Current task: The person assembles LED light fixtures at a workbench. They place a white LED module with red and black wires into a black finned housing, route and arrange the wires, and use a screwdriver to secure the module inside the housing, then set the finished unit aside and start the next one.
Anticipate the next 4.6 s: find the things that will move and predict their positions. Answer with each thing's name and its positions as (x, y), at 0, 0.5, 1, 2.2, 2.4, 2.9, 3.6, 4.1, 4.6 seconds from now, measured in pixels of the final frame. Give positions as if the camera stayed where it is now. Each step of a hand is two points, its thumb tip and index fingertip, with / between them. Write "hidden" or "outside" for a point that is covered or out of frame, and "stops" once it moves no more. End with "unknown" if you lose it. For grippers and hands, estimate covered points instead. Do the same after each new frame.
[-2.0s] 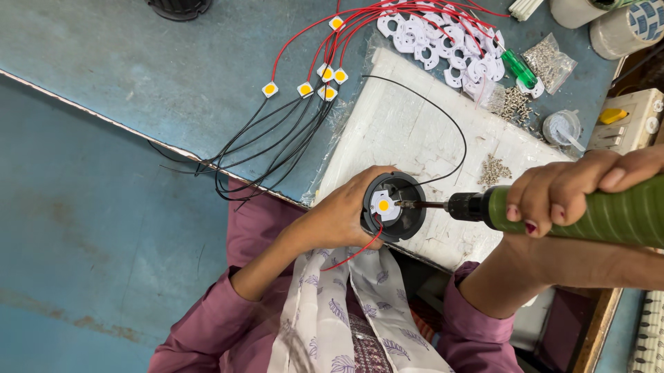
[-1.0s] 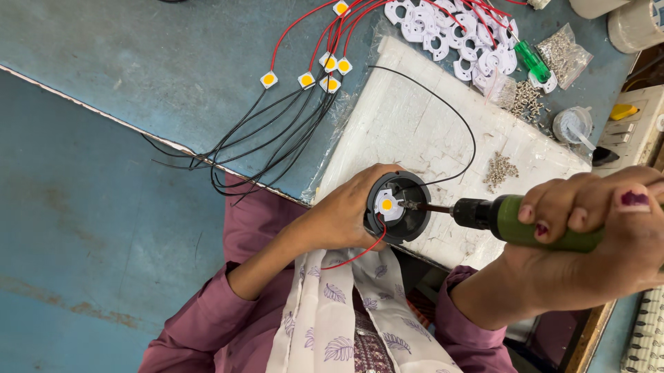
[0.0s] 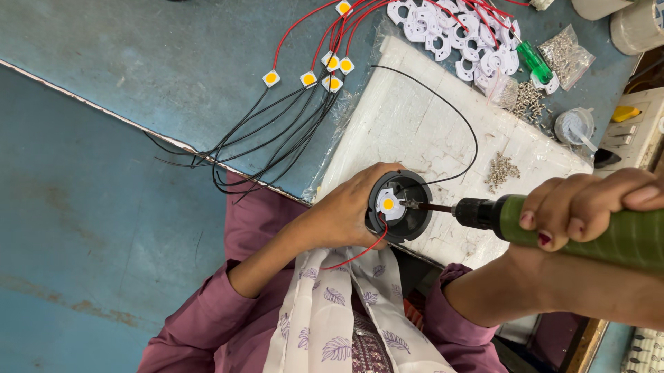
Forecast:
green electric screwdriver: (560, 225) (550, 247) (550, 242) (555, 242) (545, 236) (538, 235) (531, 237) (529, 242) (626, 236)
left hand: (385, 245)/(402, 170) (388, 249)/(402, 177) (381, 249)/(403, 176) (382, 238)/(403, 164) (383, 239)/(402, 163) (385, 243)/(403, 167) (387, 246)/(409, 171) (385, 241)/(407, 168) (383, 230)/(409, 162)
right hand: outside/(612, 221) (623, 282)/(606, 275) (609, 272)/(594, 265) outside/(603, 230) outside/(581, 218) outside/(586, 220) (589, 221)/(596, 215) (565, 231)/(639, 210) outside

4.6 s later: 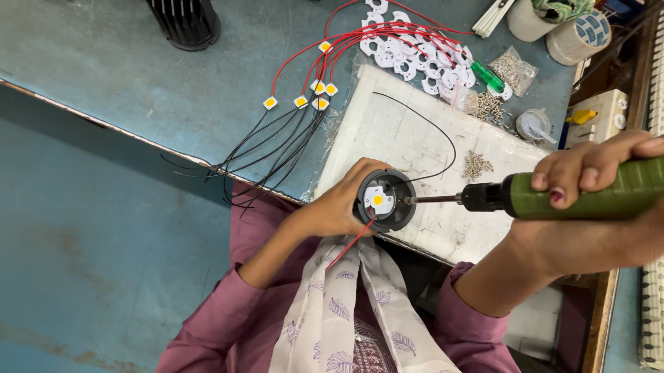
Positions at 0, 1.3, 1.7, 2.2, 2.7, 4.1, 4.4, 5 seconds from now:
green electric screwdriver: (571, 194) (644, 249) outside stops
black finned housing with wired LED module: (386, 200) (381, 198) (382, 195) (405, 177) (403, 195) (399, 185) (398, 189) (404, 202)
left hand: (378, 235)/(394, 170) (353, 230)/(382, 186) (357, 223)/(369, 165) (381, 180)/(391, 136) (396, 200)/(410, 162) (387, 172)/(396, 143) (387, 181)/(395, 148) (409, 224)/(411, 166)
right hand: (650, 205)/(617, 160) (649, 282)/(632, 269) (395, 212)/(399, 196) (411, 185)/(431, 152) (464, 163)/(452, 161) (423, 232)/(423, 233) (420, 226)/(421, 227) (415, 209)/(414, 211)

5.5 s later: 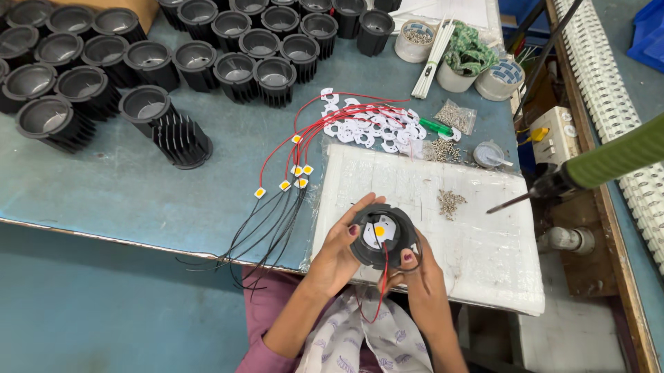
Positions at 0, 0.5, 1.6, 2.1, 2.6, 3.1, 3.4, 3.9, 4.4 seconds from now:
black finned housing with wired LED module: (382, 235) (387, 274) (385, 252) (386, 256) (386, 258) (387, 261) (385, 260) (385, 262) (384, 269)
left hand: (350, 225)/(373, 197) (287, 157)/(293, 142) (373, 253)/(367, 226) (372, 263)/(369, 232) (371, 265)/(369, 233) (372, 271)/(371, 236) (370, 269)/(369, 236) (373, 275)/(372, 239) (373, 289)/(380, 254)
right hand: (410, 253)/(405, 223) (415, 280)/(408, 259) (419, 271)/(412, 249) (508, 300)/(497, 291) (414, 312)/(408, 328) (406, 291)/(406, 319) (401, 283)/(403, 310) (417, 267)/(413, 288) (381, 304)/(379, 288)

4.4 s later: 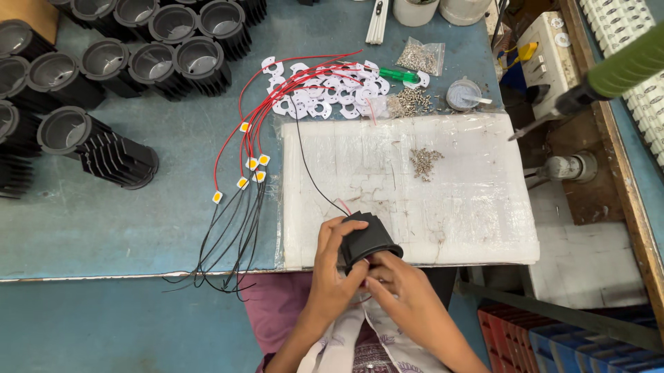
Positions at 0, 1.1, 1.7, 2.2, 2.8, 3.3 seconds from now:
black finned housing with wired LED module: (367, 240) (366, 235) (370, 245) (373, 247) (367, 247) (355, 247)
left hand: (359, 263)/(361, 227) (361, 239)/(354, 204) (367, 264)/(360, 210) (373, 270)/(362, 219) (368, 265)/(356, 221) (348, 256)/(348, 215)
right hand: (370, 276)/(368, 260) (375, 178)/(361, 191) (406, 171)/(387, 183) (408, 184)/(392, 200) (405, 184)/(389, 200) (388, 182)/(377, 200)

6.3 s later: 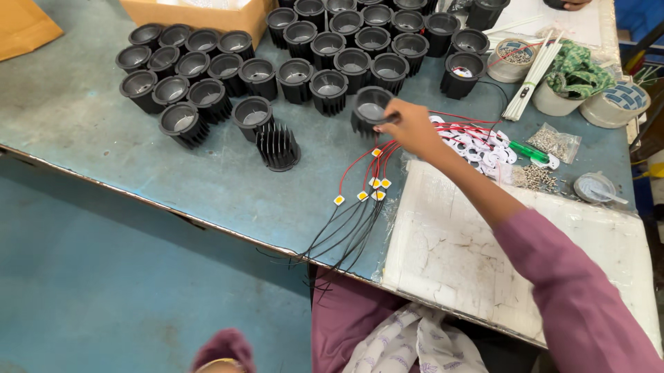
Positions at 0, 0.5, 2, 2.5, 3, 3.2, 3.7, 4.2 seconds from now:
empty black finned housing: (372, 111) (463, 260) (466, 267) stops
white LED module with red and black wires: (339, 200) (337, 200) hidden outside (517, 352) (484, 361) (514, 354) (506, 339)
left hand: (232, 333)/(203, 306) (341, 207)/(330, 200) unknown
right hand: (376, 130)/(389, 118) (489, 289)/(485, 270) outside outside (533, 368)/(510, 359) outside outside (599, 205)/(599, 195)

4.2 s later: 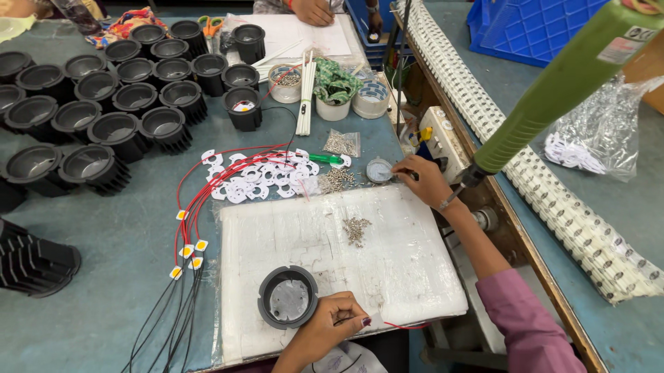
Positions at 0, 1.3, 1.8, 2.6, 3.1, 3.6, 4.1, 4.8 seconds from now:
white LED module with red and black wires: (375, 321) (380, 316) (382, 317) (381, 316) (383, 317) (383, 317) (381, 311) (376, 295)
small paste applicator stick: (392, 172) (391, 167) (393, 175) (392, 176) (393, 172) (395, 171) (396, 168) (400, 223)
left hand: (366, 321)/(363, 327) (370, 319)/(372, 321) (372, 319)/(374, 321) (371, 319)/(374, 321) (373, 319)/(374, 321) (373, 318)/(374, 322) (370, 312)/(373, 316) (364, 301)/(371, 302)
right hand: (397, 175)/(394, 168) (398, 169)/(396, 170) (406, 174)/(404, 169) (403, 178)/(400, 174) (408, 172)/(404, 169) (404, 170)/(402, 171) (415, 167)/(410, 167) (439, 188)/(436, 187)

